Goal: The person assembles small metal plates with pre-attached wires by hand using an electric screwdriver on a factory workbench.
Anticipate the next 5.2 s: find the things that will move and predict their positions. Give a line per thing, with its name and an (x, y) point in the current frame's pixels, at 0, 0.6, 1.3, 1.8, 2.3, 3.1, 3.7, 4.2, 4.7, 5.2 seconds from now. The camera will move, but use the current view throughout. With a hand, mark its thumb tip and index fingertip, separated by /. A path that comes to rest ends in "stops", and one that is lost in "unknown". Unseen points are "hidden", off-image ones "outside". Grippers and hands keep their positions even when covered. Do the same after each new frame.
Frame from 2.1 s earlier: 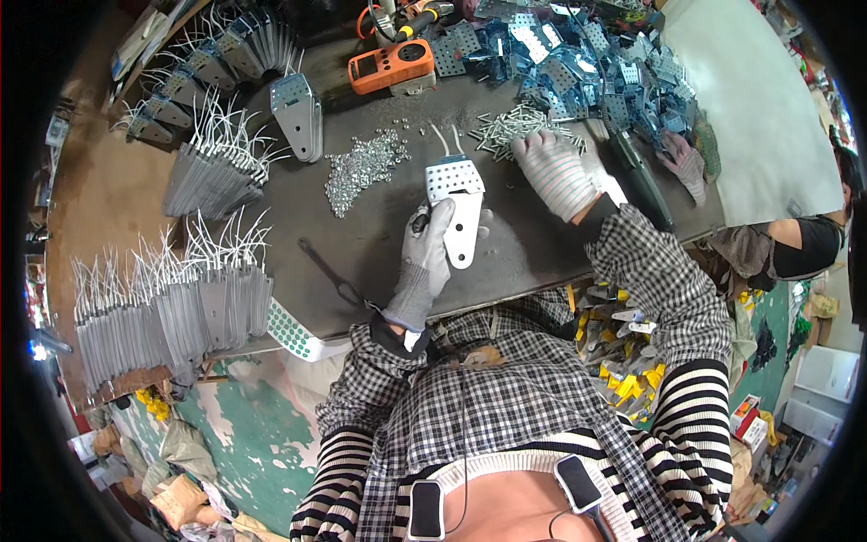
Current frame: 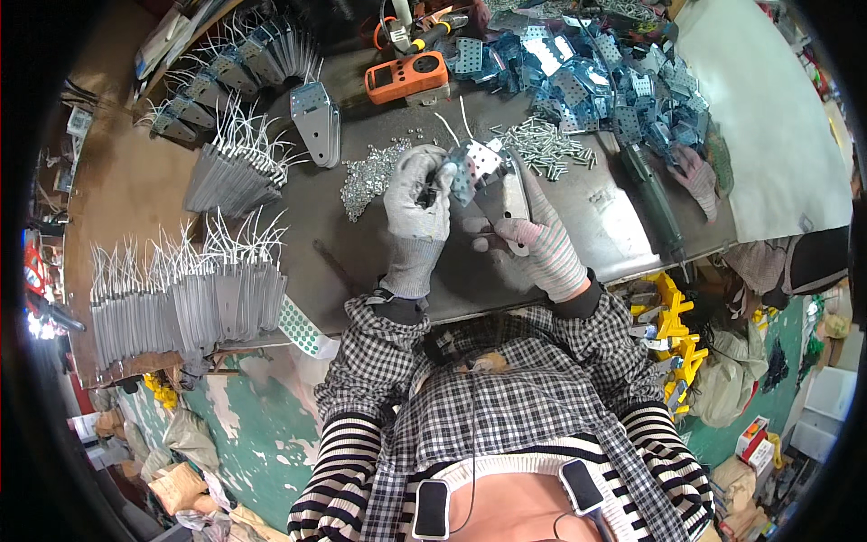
grey tapered metal plate with two white wires: (503, 201) (501, 210) (481, 206) (480, 209) stops
blue perforated metal bracket: (484, 161) (482, 169) (477, 175) (475, 183) stops
left hand: (450, 171)/(441, 163) (451, 174)/(446, 166) (469, 165)/(468, 169) (413, 163)/(410, 166) (469, 209)/(466, 196) (463, 211)/(457, 185) (464, 211)/(461, 189) (463, 211)/(453, 188) (468, 213)/(458, 189) (468, 209)/(459, 183)
right hand: (508, 226)/(508, 161) (507, 239)/(491, 172) (487, 247)/(485, 188) (489, 246)/(484, 190) (489, 247)/(498, 185) stops

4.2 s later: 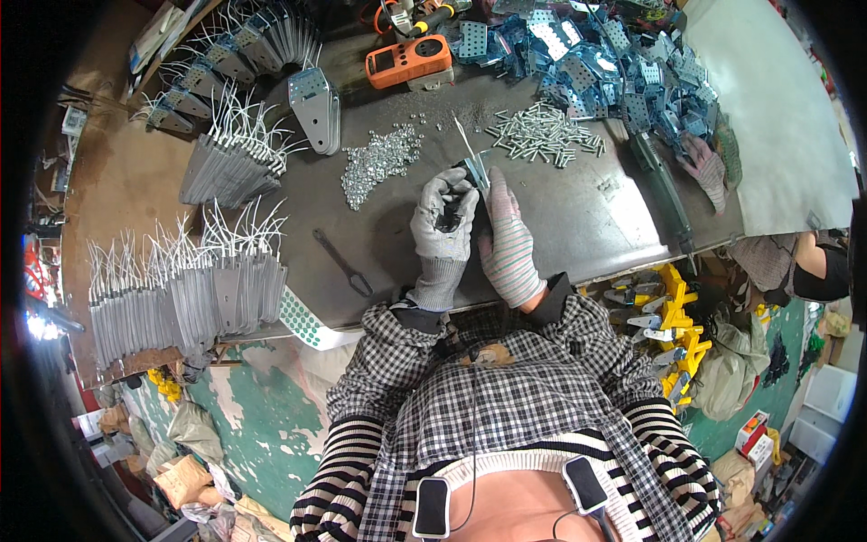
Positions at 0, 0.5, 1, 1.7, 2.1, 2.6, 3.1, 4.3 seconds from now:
dark green electric screwdriver: (660, 188) (660, 188) (660, 188) (660, 167) (634, 165) (599, 163) (593, 163) (594, 157)
left hand: (468, 197)/(457, 173) (472, 199)/(462, 175) (472, 195)/(463, 169) (479, 193)/(489, 175) (471, 195)/(482, 176) (473, 194)/(472, 166) (461, 193)/(458, 161) (498, 198)/(483, 200)
right hand: (489, 231)/(497, 174) (489, 229)/(498, 175) (490, 231)/(498, 173) (659, 190)/(676, 166) (658, 147)/(644, 126) (613, 136)/(607, 130) (607, 137)/(603, 140) (614, 135)/(602, 122)

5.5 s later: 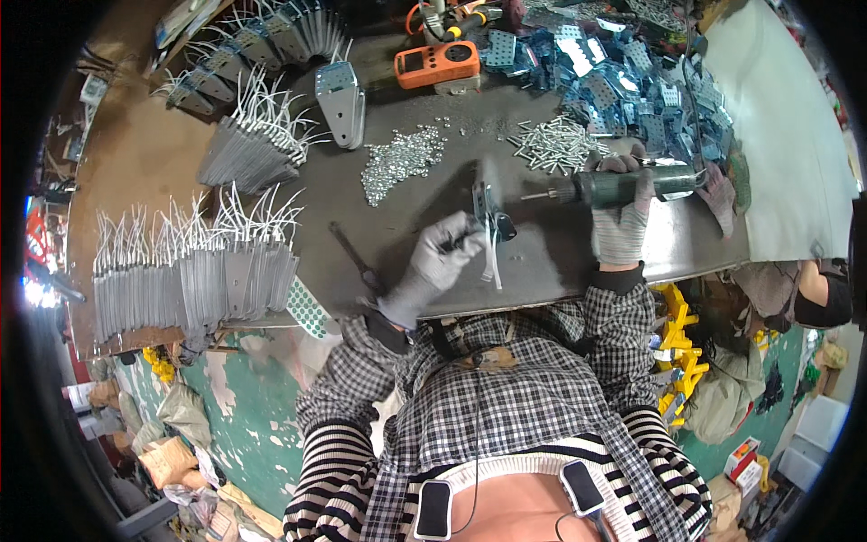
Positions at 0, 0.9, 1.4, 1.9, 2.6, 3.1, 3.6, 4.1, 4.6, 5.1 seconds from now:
grey tapered metal plate with two white wires: (488, 201) (495, 199) (493, 196) (493, 196) (492, 196) (487, 199) (481, 203) (471, 211) (341, 94) (356, 100)
dark green electric screwdriver: (629, 184) (602, 183) (601, 185) (601, 183) (603, 187) (607, 186) (614, 155) (668, 183) (678, 216) (678, 216)
blue perforated metal bracket: (490, 217) (500, 218) (499, 218) (499, 218) (498, 219) (493, 220) (486, 227) (475, 230) (337, 71) (351, 71)
left hand: (472, 239)/(480, 229) (506, 235)/(496, 186) (422, 177)/(420, 175) (443, 181)/(464, 189) (471, 209)/(477, 197) (461, 187)/(472, 187) (469, 198)/(475, 206) (478, 227)/(508, 182) (365, 92)/(302, 79) (333, 100)/(299, 74)
right hand: (648, 176)/(642, 150) (618, 169)/(611, 154) (619, 170)/(611, 153) (618, 169)/(612, 155) (619, 172)/(612, 161) (617, 173)/(614, 161) (605, 149)/(597, 139) (664, 213)/(684, 192) (619, 190)/(630, 166) (621, 197)/(630, 173)

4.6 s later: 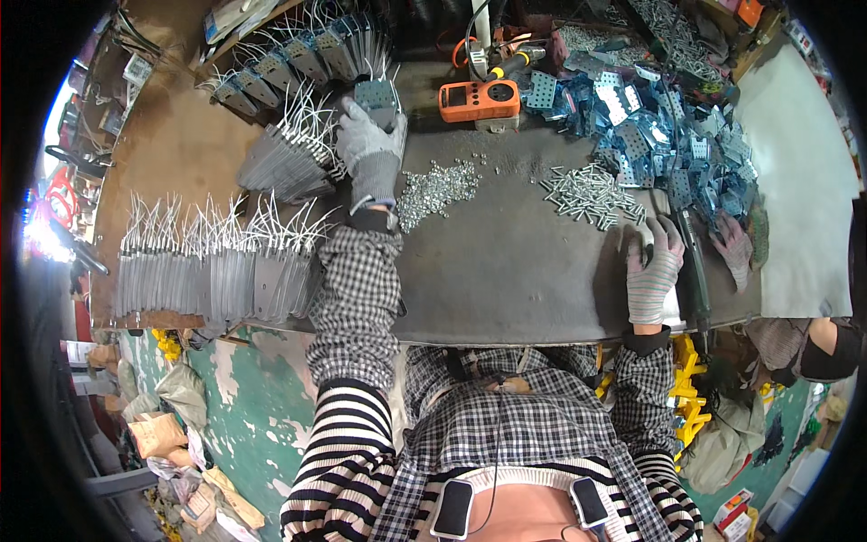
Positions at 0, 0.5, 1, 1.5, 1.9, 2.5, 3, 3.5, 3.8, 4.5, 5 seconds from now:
grey tapered metal plate with two white wires: (378, 119) (393, 129) (393, 129) (444, 113) (408, 100) (389, 107) (394, 133) (391, 125) (382, 126) stops
grey tapered metal plate with two white wires: hidden hidden (275, 110) (462, 281) (418, 285) (418, 285) (418, 285) (418, 285) (447, 284) (488, 264) (504, 279)
blue perforated metal bracket: (375, 95) (390, 99) (390, 99) (445, 87) (407, 65) (390, 81) (389, 101) (386, 94) (376, 97) stops
blue perforated metal bracket: hidden hidden hidden hidden hidden hidden hidden hidden (546, 88) (562, 287) (504, 249)
left hand: (401, 119)/(341, 99) (370, 127)/(338, 96) (305, 135)/(284, 114) (486, 298)/(476, 249) (465, 260)/(420, 204) (385, 132)/(373, 123) (360, 104)/(364, 129) (369, 114)/(387, 130) (462, 293)/(452, 238) (479, 244)/(502, 231) (500, 261)/(517, 255)
right hand: (639, 239)/(653, 215) (641, 245)/(651, 222) (528, 124)/(529, 104) (442, 121)/(460, 119) (415, 109)/(420, 111) (403, 111)/(410, 119) (390, 107)/(417, 111) (393, 96)/(413, 119) (532, 101)/(542, 78) (574, 278)/(582, 263) (603, 231)/(597, 217)

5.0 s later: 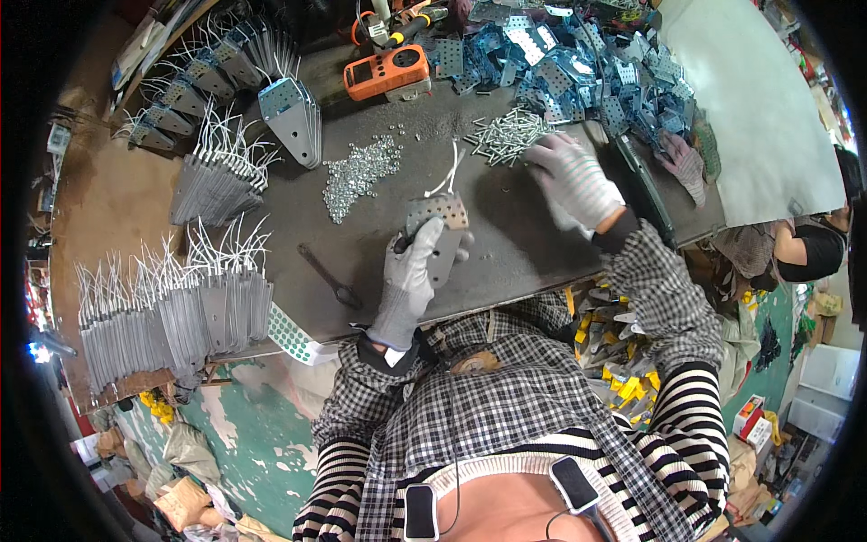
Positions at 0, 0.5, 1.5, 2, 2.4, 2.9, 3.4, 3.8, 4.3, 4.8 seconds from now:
grey tapered metal plate with two white wires: (440, 241) (418, 218) (440, 229) (440, 228) (462, 230) (591, 141) (637, 157) (581, 173) (508, 190) (500, 196)
blue perforated metal bracket: (438, 213) (409, 182) (436, 186) (442, 181) (454, 172) (588, 110) (638, 129) (568, 141) (494, 149) (485, 155)
blue perforated metal bracket: hidden hidden hidden hidden hidden hidden hidden (540, 139) (476, 171) (468, 174)
left hand: (436, 226)/(454, 216) (409, 198)/(427, 193) (428, 207)/(447, 195) (422, 203)/(452, 197) (455, 206)/(465, 200) (507, 106)/(491, 85) (577, 74)/(578, 58) (541, 125)/(536, 115) (461, 169)/(456, 162) (456, 171)/(453, 166)
right hand: (538, 172)/(528, 159) (480, 161)/(477, 149) (514, 171)/(508, 160) (493, 146)/(488, 134) (464, 199)/(459, 182) (581, 162)/(607, 109) (630, 167)/(644, 129) (581, 188)/(576, 143) (510, 223)/(508, 148) (503, 227)/(499, 152)

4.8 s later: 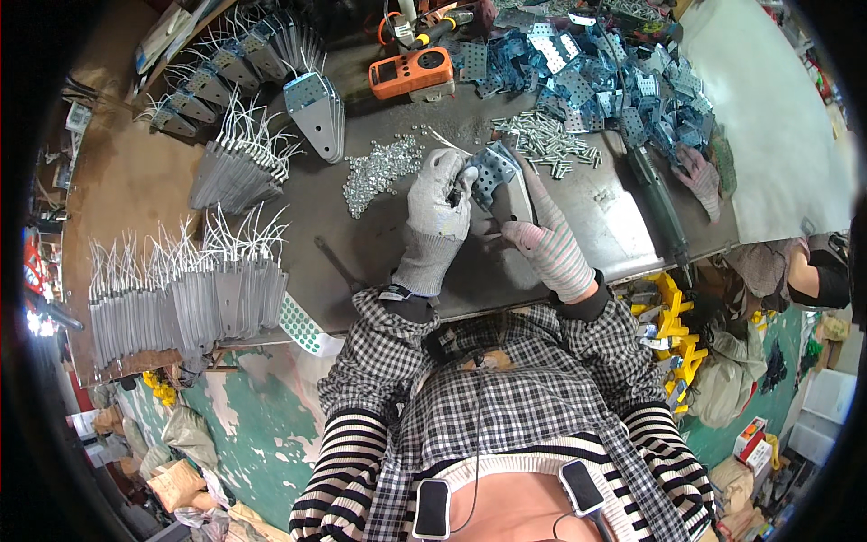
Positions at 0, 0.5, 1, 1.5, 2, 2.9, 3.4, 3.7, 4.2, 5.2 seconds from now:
grey tapered metal plate with two white wires: (513, 198) (518, 204) (483, 203) (485, 203) (486, 203) (487, 215) stops
dark green electric screwdriver: (658, 203) (658, 203) (658, 203) (658, 203) (658, 203) (658, 203) (687, 175) (607, 178) (596, 179) (595, 169)
blue perforated metal bracket: (501, 159) (497, 165) (488, 171) (480, 177) stops
blue perforated metal bracket: (484, 176) (482, 176) (474, 173) (466, 170) (468, 169) hidden hidden hidden hidden hidden
left hand: (472, 173)/(469, 168) (469, 167)/(465, 156) (477, 158)/(476, 163) (395, 188)/(394, 194) (390, 193)/(384, 187) (471, 203)/(472, 184) (475, 201)/(478, 185) (475, 202)/(479, 188) (466, 206)/(457, 177) (502, 203)/(485, 204)
right hand: (515, 229)/(515, 156) (523, 227)/(511, 165) (486, 238)/(488, 178) (491, 239)/(490, 179) (491, 237)/(492, 176) (506, 231)/(515, 185) (682, 179)/(681, 142) (620, 159)/(614, 147) (610, 159)/(607, 148) (610, 150)/(606, 155)

